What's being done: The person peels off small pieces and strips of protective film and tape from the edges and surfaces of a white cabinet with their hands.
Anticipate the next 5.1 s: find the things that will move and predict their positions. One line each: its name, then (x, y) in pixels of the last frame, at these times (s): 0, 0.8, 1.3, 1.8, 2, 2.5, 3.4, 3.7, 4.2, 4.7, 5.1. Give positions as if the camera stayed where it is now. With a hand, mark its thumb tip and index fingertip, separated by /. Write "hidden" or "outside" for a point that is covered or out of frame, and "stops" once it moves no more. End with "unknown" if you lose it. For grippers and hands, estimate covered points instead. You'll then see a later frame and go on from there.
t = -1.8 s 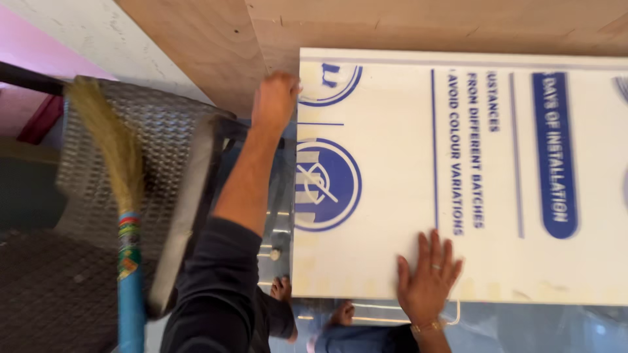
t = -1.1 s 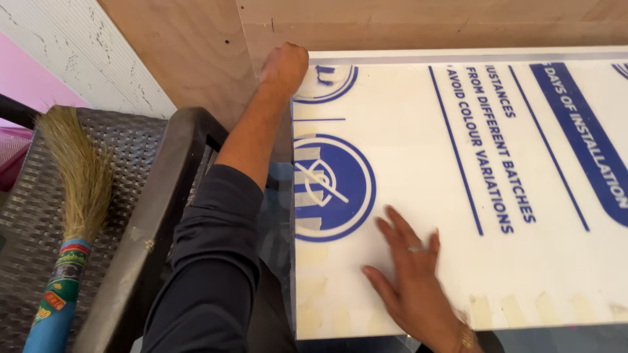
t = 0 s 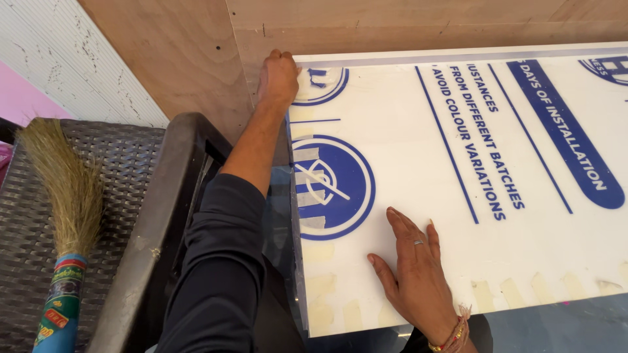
crumpled masking tape pieces: hidden (268, 95) hidden hidden hidden hidden hidden hidden hidden (272, 88) (238, 98)
left hand: (297, 69)/(289, 67) (263, 101)/(270, 89) (287, 60)/(289, 69) (302, 81)/(300, 74) (302, 76)/(299, 70) (300, 85)/(297, 79) (297, 76)/(297, 75) (305, 83)/(299, 80) (299, 78)/(294, 74) (263, 85)/(263, 87) (248, 81)/(246, 81)
right hand: (372, 256)/(392, 211) (378, 252)/(393, 214) (382, 250)/(391, 216) (382, 248)/(391, 214) (382, 249)/(391, 214) (381, 250)/(391, 214) (383, 249)/(395, 213) (384, 250)/(397, 212) (384, 249)/(397, 211) (387, 246)/(398, 211) (391, 246)/(402, 211)

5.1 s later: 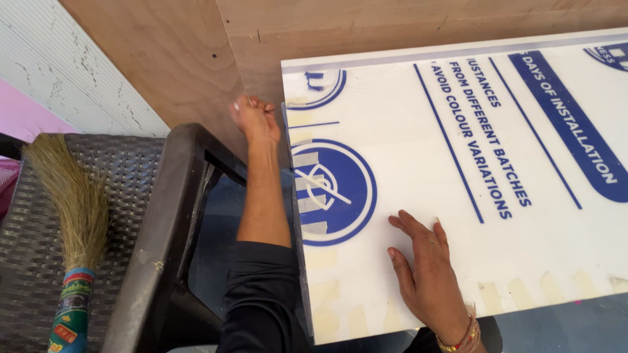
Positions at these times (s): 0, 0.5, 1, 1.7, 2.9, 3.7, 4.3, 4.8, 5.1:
crumpled masking tape pieces: (237, 106) hidden hidden hidden (281, 105) hidden hidden hidden hidden
left hand: (246, 89)/(245, 88) (297, 89)/(289, 91) (295, 91)/(302, 90) (299, 90)/(307, 86) (272, 106)/(275, 104) (293, 96)/(298, 90) (307, 103)/(311, 97) (314, 101)/(312, 97) (306, 109)/(309, 106)

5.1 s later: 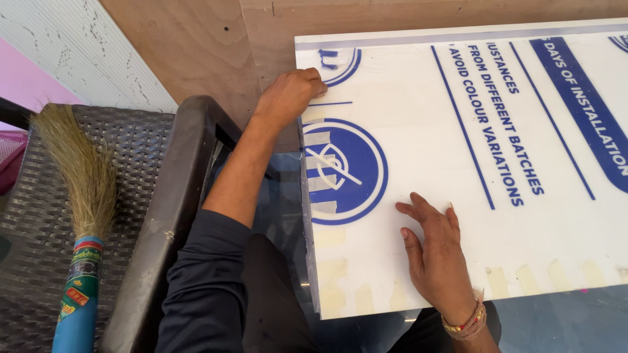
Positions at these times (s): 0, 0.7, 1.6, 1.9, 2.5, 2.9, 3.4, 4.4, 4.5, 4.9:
crumpled masking tape pieces: hidden hidden (277, 134) hidden hidden hidden hidden (307, 121) (300, 122) (276, 127)
left hand: (318, 93)/(322, 91) (322, 96)/(320, 89) (254, 112)/(261, 116) (299, 103)/(311, 90) (319, 109)/(323, 101) (318, 116)/(319, 110) (307, 115)/(313, 101) (302, 116)/(305, 109) (303, 119)/(305, 99) (291, 119)/(289, 123)

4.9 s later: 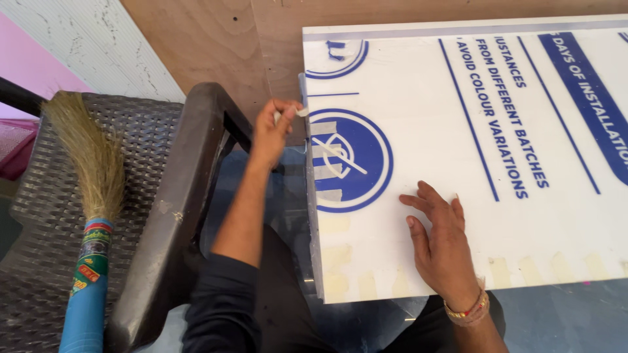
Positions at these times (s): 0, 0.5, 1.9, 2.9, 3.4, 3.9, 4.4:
crumpled masking tape pieces: (279, 117) (273, 169) (323, 120) (292, 146) (340, 129) (333, 138) (305, 136)
left hand: (294, 109)/(292, 113) (249, 139)/(255, 144) (336, 121)/(339, 113) (296, 143)/(302, 134) (335, 126)/(344, 117) (342, 134)/(340, 126) (306, 135)/(313, 131)
right hand: (412, 217)/(421, 185) (407, 215)/(417, 185) (418, 212)/(426, 180) (403, 204)/(411, 172) (395, 204)/(402, 171) (397, 210)/(405, 176) (407, 208)/(417, 176)

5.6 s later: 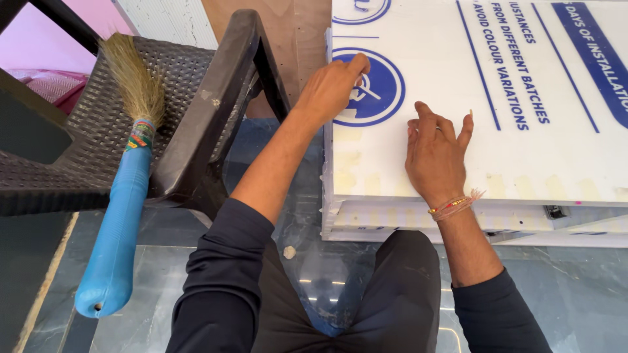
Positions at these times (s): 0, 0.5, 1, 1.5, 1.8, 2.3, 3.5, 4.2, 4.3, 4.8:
crumpled masking tape pieces: (358, 82) (361, 85) (337, 79) (308, 131) (285, 142) hidden (311, 151) (308, 251) stops
left hand: (349, 80)/(362, 68) (361, 83)/(364, 76) (338, 77)/(332, 78) (295, 119)/(294, 123) (293, 110)/(285, 114) (368, 101)/(366, 96) (308, 154)/(306, 157) (304, 236)/(309, 238) (306, 232)/(312, 237) (311, 226)/(311, 236)
right hand: (413, 130)/(419, 105) (415, 131)/(424, 103) (413, 133)/(421, 105) (414, 129)/(423, 103) (417, 128)/(425, 102) (419, 129)/(427, 103) (420, 127)/(425, 103) (363, 131)/(352, 102) (365, 134)/(349, 106) (351, 131)/(356, 130)

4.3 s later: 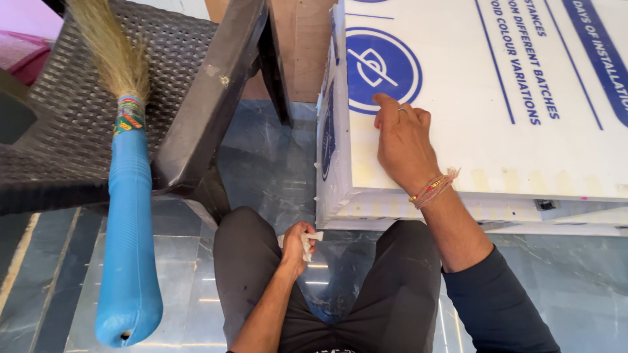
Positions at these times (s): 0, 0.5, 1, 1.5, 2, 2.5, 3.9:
crumpled masking tape pieces: (308, 244) (308, 244) (303, 237) (312, 251) (311, 248) (315, 240) (328, 261)
left hand: (304, 225)/(309, 231) (310, 220)/(310, 230) (299, 220)/(297, 216) (308, 228)/(315, 223) (302, 223)/(313, 233) (313, 224)/(315, 228) (327, 242)/(332, 247)
right hand: (391, 128)/(377, 98) (374, 124)/(379, 124) (332, 131)/(339, 128) (320, 235)/(316, 228) (387, 154)/(386, 148) (375, 149)/(382, 153) (383, 176)/(376, 155)

